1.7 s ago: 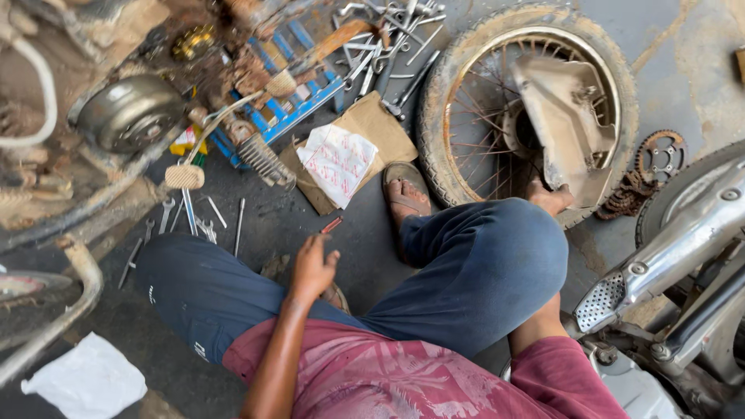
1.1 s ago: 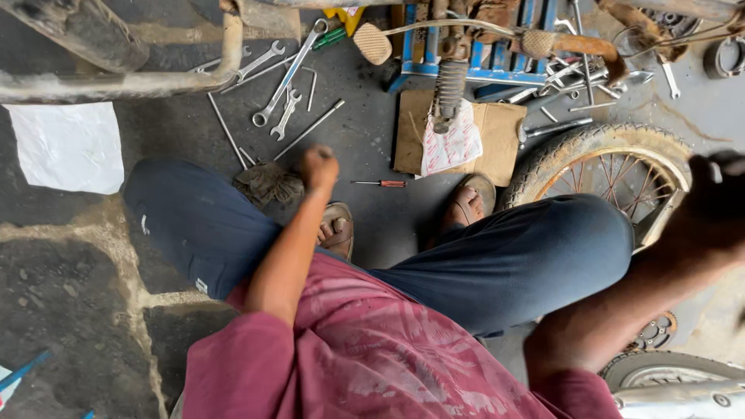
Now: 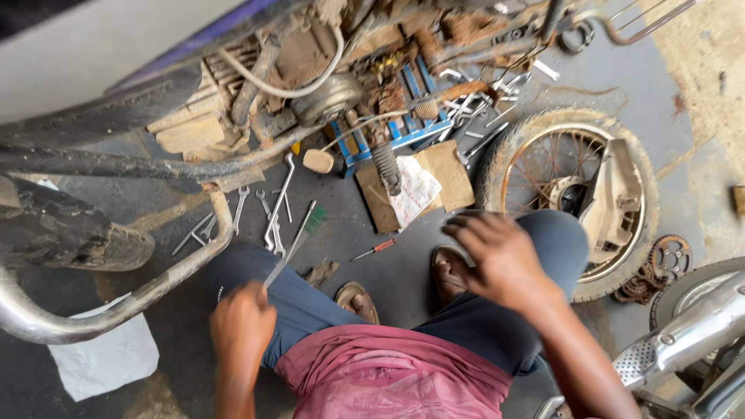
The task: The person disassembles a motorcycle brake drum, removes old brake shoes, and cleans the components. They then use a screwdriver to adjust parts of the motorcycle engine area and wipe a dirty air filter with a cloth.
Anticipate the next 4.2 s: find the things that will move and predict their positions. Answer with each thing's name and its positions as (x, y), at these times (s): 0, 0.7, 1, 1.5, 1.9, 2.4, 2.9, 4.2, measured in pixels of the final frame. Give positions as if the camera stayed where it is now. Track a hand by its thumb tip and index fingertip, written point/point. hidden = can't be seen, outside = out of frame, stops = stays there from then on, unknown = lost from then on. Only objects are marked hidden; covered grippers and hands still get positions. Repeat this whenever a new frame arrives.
long green-handled screwdriver: (289, 256) (457, 137) (452, 129) (455, 135) (478, 136) (486, 144) (471, 153) (494, 155)
left hand: (267, 294)/(263, 290) (409, 38)/(404, 6) (415, 24)/outside (424, 31)/(430, 22) (543, 208)/(526, 222) (509, 211)/(512, 199) (515, 223)/(518, 187) (512, 212)/(518, 170)
right hand: (447, 258)/(446, 227) (480, 235)/(494, 212) (479, 230)/(495, 207) (489, 228)/(479, 204) (606, 284)/(594, 202) (548, 285)/(583, 214) (495, 276)/(523, 258) (533, 248)/(550, 237)

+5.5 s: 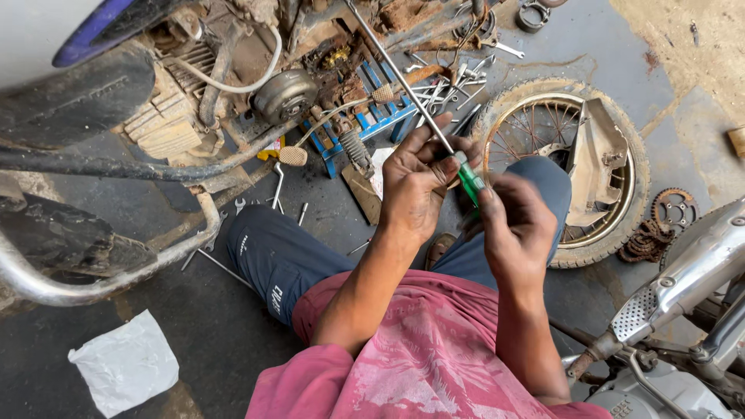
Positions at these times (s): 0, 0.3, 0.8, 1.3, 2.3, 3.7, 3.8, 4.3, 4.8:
long green-handled screwdriver: (424, 112) (427, 111) (420, 101) (419, 103) (514, 99) (544, 12) (542, 8) (547, 5) outside
left hand: (456, 162)/(446, 122) (465, 154)/(457, 116) (460, 152)/(455, 112) (462, 160)/(448, 109) outside outside outside outside (666, 1)/(681, 11)
right hand: (478, 191)/(493, 172) (470, 204)/(484, 185) (478, 188)/(490, 168) (472, 194)/(482, 174) (546, 193)/(568, 175) (564, 92)/(585, 62) (561, 90)/(583, 57) (585, 83)/(585, 54) outside

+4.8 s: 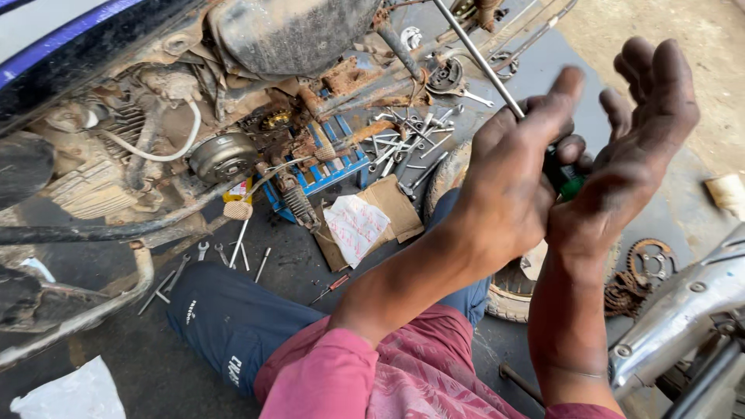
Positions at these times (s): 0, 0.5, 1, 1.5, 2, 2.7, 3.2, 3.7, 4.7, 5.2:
long green-handled screwdriver: (503, 91) (522, 60) (501, 73) (518, 85) (511, 87) (498, 83) (484, 90) (406, 99) outside (399, 0)
dusty black air filter cover: (297, 33) (297, 33) (297, 33) (297, 33) (297, 33) (297, 33) (297, 33) (297, 33) (306, 10) (310, 19)
left hand: (543, 98)/(559, 108) (558, 98)/(571, 89) (540, 100)/(544, 70) (540, 114)/(543, 78) (530, 108)/(523, 64) (517, 112)/(505, 64) (509, 112)/(499, 63) (430, 166)/(428, 133) (285, 46)/(212, 32) (294, 41)/(221, 23)
right hand: (633, 183)/(672, 70) (603, 137)/(613, 120) (560, 170)/(583, 164) (580, 159)/(595, 150) (563, 168)/(581, 167) (542, 177)/(574, 154) (524, 169)/(539, 161) (438, 163)/(442, 137) (375, 6)/outside outside

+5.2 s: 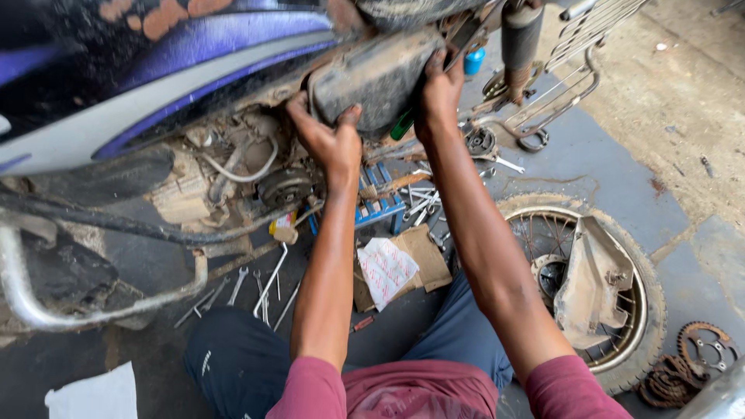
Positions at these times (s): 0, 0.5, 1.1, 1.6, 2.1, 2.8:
long green-handled screwdriver: (442, 74) (455, 101) (471, 147) (387, 161) (316, 270) (340, 280)
dusty black air filter cover: (375, 81) (389, 100) (338, 192) (305, 255) (306, 314) (301, 317)
left hand: (358, 100)/(307, 84) (368, 125)/(321, 108) (310, 238)/(274, 219) (285, 289)/(255, 274) (304, 335)/(279, 327) (277, 317)/(262, 341)
right hand: (441, 26)/(437, 12) (445, 49)/(442, 32) (413, 149)/(406, 128) (367, 218)/(364, 206) (334, 270)/(334, 257) (336, 291)/(345, 302)

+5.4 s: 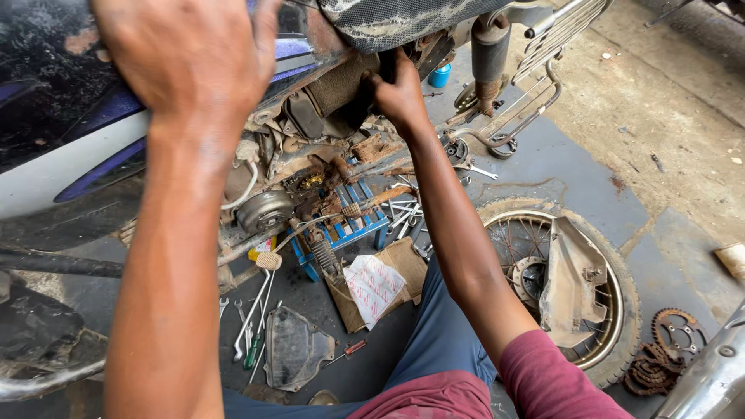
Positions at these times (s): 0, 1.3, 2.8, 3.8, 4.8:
brown cylindrical foam air filter: (343, 85) (337, 299) (283, 310) (274, 309) (310, 321)
left hand: (257, 3)/(208, 11) (332, 323)/(300, 270) (265, 307)/(255, 305) (242, 332)/(231, 299) (303, 308)/(284, 294)
right hand: (361, 67)/(378, 26) (359, 315)/(371, 288) (307, 342)/(308, 297) (281, 305)/(278, 264) (300, 299)/(310, 277)

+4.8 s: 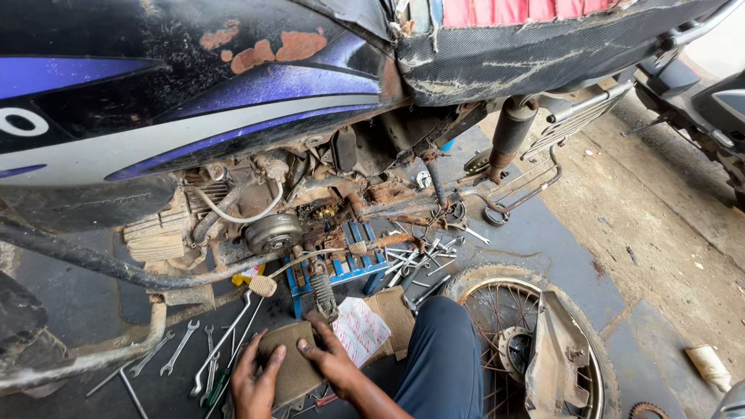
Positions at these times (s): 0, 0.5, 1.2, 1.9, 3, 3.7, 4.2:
brown cylindrical foam air filter: (291, 358) (292, 368) (286, 357) (288, 378) (277, 376) (281, 367) (297, 354)
left hand: (286, 342)/(268, 325) (267, 338)/(258, 339) (286, 351)/(268, 352) (281, 358)/(264, 362) (255, 351)/(245, 369) (242, 360)/(238, 374) (272, 370)/(262, 372)
right hand: (290, 331)/(301, 310) (309, 336)/(284, 342) (303, 337)/(303, 331) (289, 356)/(307, 340) (299, 361)/(305, 344) (318, 364)/(321, 356) (331, 343)/(332, 334)

